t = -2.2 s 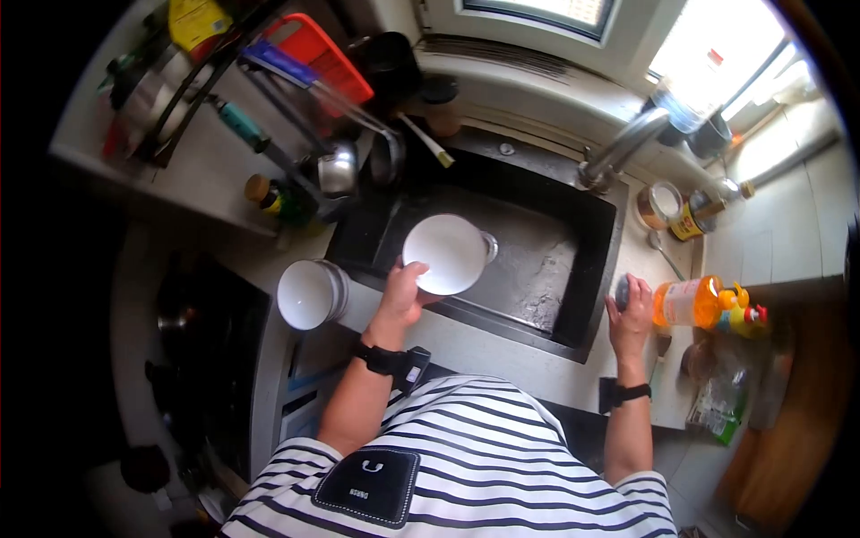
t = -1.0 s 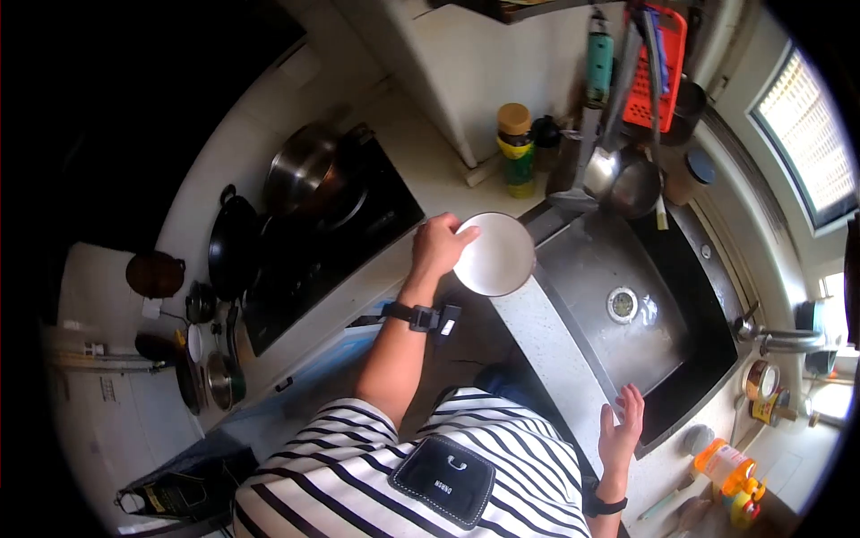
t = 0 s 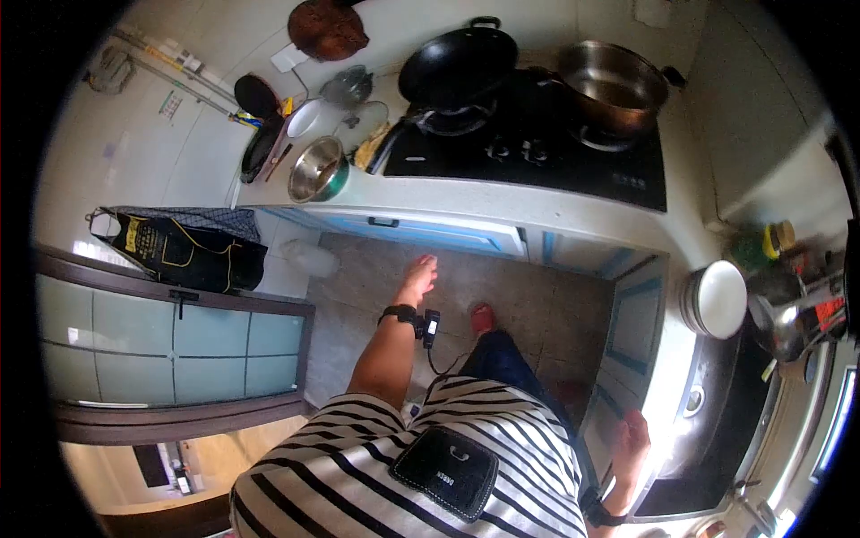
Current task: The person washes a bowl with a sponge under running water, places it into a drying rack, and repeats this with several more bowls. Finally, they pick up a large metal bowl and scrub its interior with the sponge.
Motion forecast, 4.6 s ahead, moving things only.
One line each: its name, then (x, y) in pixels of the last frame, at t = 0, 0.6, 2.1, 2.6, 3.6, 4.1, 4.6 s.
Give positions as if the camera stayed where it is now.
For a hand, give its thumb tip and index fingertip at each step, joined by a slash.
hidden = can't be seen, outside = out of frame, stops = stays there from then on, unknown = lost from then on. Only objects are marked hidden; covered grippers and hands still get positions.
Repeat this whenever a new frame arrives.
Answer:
white bowl with dark rim: (720, 299) (720, 299) (721, 305) (718, 303) (542, 278) (425, 274) (417, 273)
pull-out dish rack drawer: (392, 231) (389, 226) (401, 312) stops
left hand: (435, 257)/(433, 258) (399, 240)/(394, 220) (372, 315)/(373, 312) (379, 300)/(376, 293) (525, 251)/(543, 244) (415, 274)/(418, 265) (409, 282)/(416, 284)
right hand: (625, 424)/(630, 412) (561, 338)/(561, 332) (731, 320)/(736, 324) (739, 307)/(746, 302) (573, 280)/(576, 275) (423, 270)/(446, 269) (404, 271)/(436, 264)

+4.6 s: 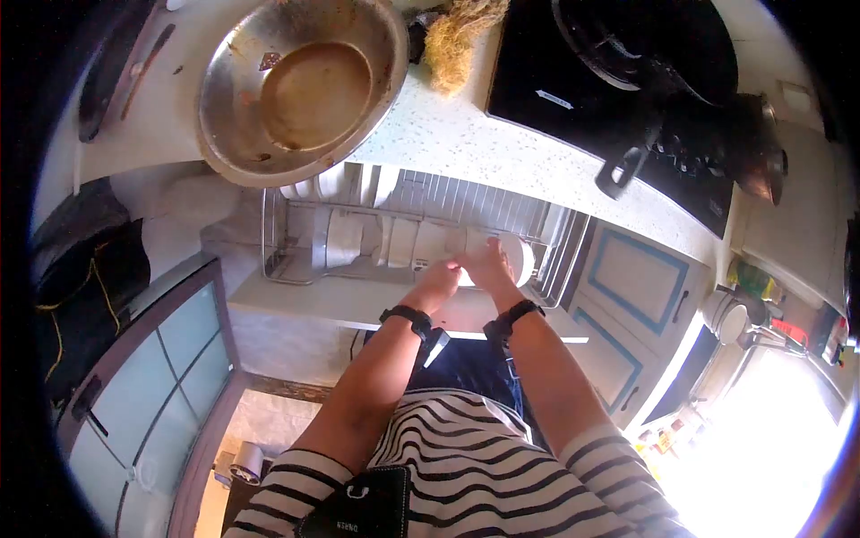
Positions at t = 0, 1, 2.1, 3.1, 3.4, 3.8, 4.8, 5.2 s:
white patterned bowl: (732, 324) (732, 324) (742, 326) (720, 359) (732, 380) (671, 348) (494, 261) (487, 256)
left hand: (458, 270)/(464, 268) (462, 248)/(453, 242) (632, 302)/(623, 291) (735, 379)/(721, 341) (696, 349)/(684, 318) (655, 364)/(679, 329) (488, 268)/(486, 268) (484, 255)/(476, 258)
right hand: (455, 259)/(493, 239) (596, 295)/(592, 288) (739, 342)/(734, 339) (704, 390)/(704, 380) (719, 399)/(714, 382) (666, 372)/(663, 361) (596, 365)/(603, 346) (599, 370)/(605, 356)

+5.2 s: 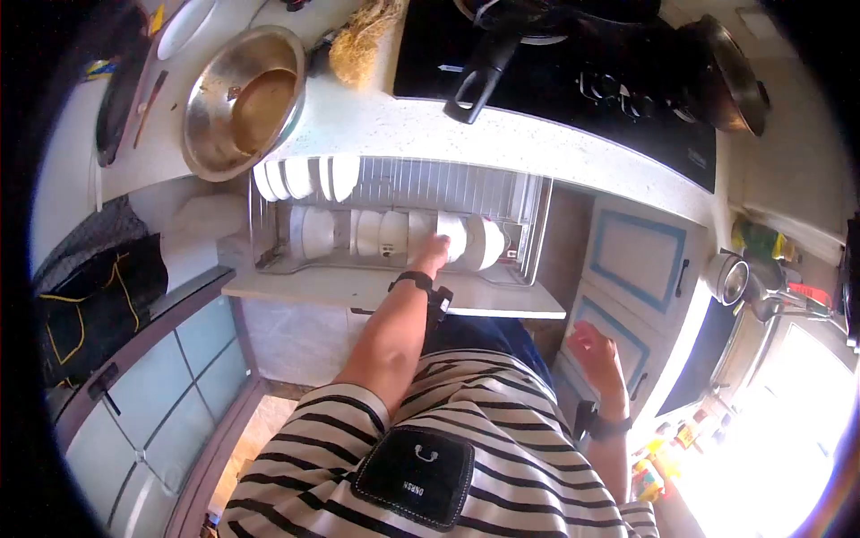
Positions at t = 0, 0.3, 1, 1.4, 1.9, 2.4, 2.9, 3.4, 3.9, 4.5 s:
small steel bowl: (732, 280) (732, 280) (734, 280) (751, 294) (746, 303) (510, 254) (462, 239) stops
left hand: (450, 237)/(446, 242) (430, 244)/(427, 245) (429, 244)/(428, 238) (434, 242)/(432, 237) (436, 246)/(435, 240) (501, 291)/(498, 274) (445, 246)/(449, 250) (457, 248)/(456, 250) (450, 245)/(447, 249) (437, 247)/(434, 242)
right hand: (569, 341)/(576, 326) (586, 329)/(590, 314) (718, 288)/(720, 286) (749, 308)/(747, 302) (741, 325)/(742, 315) (517, 279)/(509, 276) (535, 265)/(531, 253) (599, 347)/(602, 338) (612, 341)/(614, 332) (720, 291)/(726, 287)

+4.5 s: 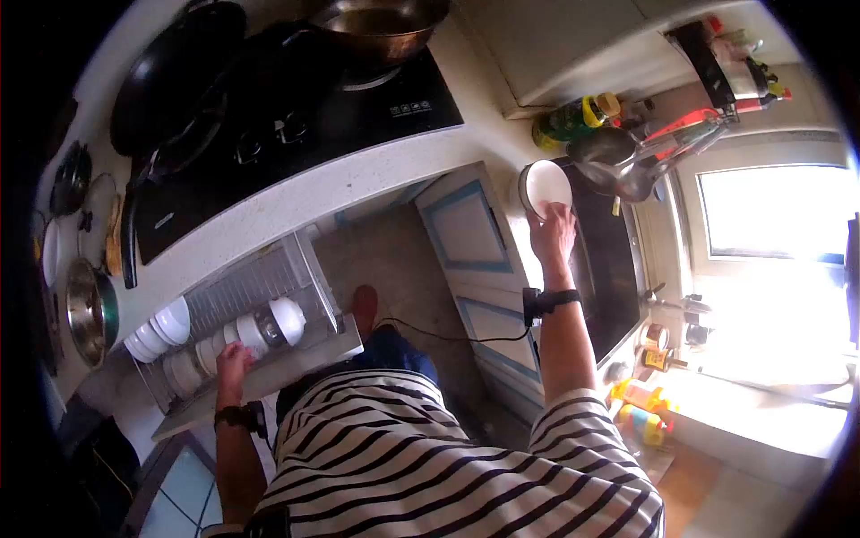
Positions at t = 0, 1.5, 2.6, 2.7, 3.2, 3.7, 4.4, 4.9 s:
white ceramic bowl: (547, 190) (288, 334) (225, 338) (208, 350) (181, 376) (188, 371) stops
left hand: (242, 345)/(242, 342) (284, 368)/(272, 334) (219, 348)/(231, 349) (197, 356)/(213, 362) (167, 376)/(183, 388) (176, 367)/(193, 384) (196, 363)/(201, 367) (189, 366)/(179, 361)
right hand: (531, 213)/(541, 203) (297, 345)/(301, 332) (325, 328)/(333, 312) (343, 330)/(350, 320) (335, 346)/(343, 340) (329, 361)/(339, 354) (334, 368)/(342, 359) (332, 369)/(341, 360)

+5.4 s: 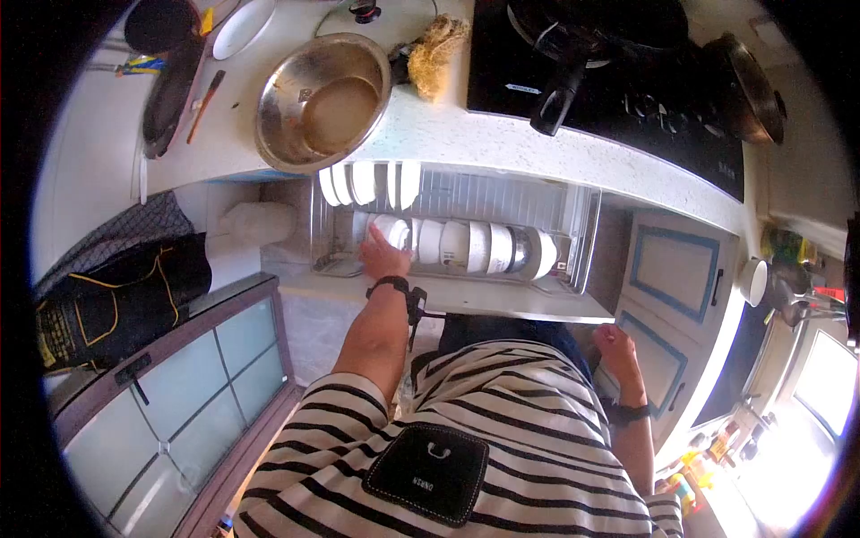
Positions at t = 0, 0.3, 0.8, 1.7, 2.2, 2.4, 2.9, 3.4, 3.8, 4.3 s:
white ceramic bowl: (754, 280) (754, 280) (754, 280) (754, 280) (754, 280) (754, 280) (756, 280) (777, 347) (709, 275) (561, 278)
left hand: (405, 252)/(369, 225) (396, 245)/(362, 227) (393, 248)/(365, 230) (402, 241)/(387, 224) (391, 227)/(376, 218) (400, 231)/(390, 219) (457, 263)/(448, 251) (487, 268)/(473, 253) (513, 274)/(503, 251) (553, 324)/(547, 298)
right hand: (597, 332)/(599, 331) (598, 338)/(600, 334) (600, 340)/(603, 335) (597, 340)/(601, 335) (651, 320)/(653, 315) (734, 305)/(745, 302) (749, 289)/(749, 289) (775, 363)/(778, 348) (736, 307)/(733, 287) (572, 306)/(572, 300)

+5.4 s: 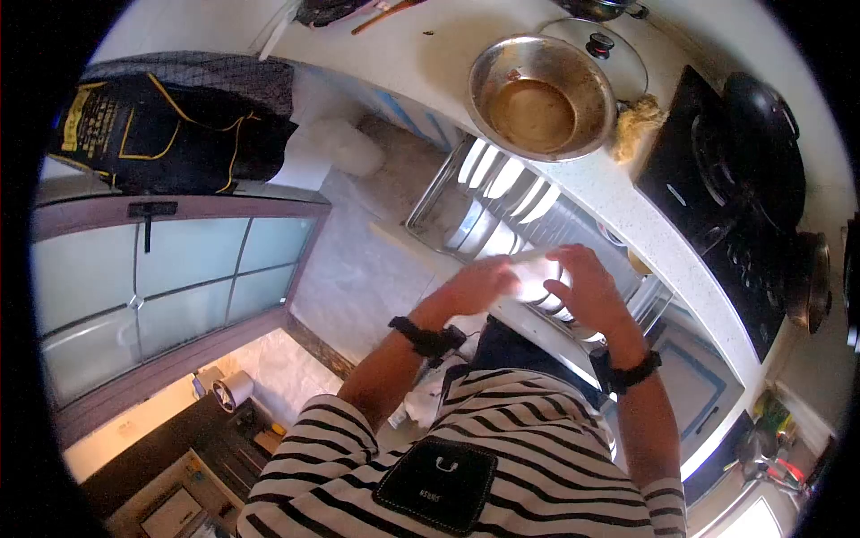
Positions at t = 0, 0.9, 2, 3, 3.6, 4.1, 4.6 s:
white ceramic bowl: (532, 276) (450, 216) (478, 188) hidden hidden hidden hidden
large metal bowl: (540, 98) (540, 98) (540, 98) (528, 90) (666, 273) (707, 393) (708, 490)
left hand: (518, 284)/(508, 280) (446, 196)/(441, 213) (463, 133)/(471, 141) (477, 116)/(475, 122) unknown
right hand: (549, 282)/(553, 262) (624, 371)/(626, 371) (627, 364)/(630, 363) (661, 404)/(660, 402) unknown

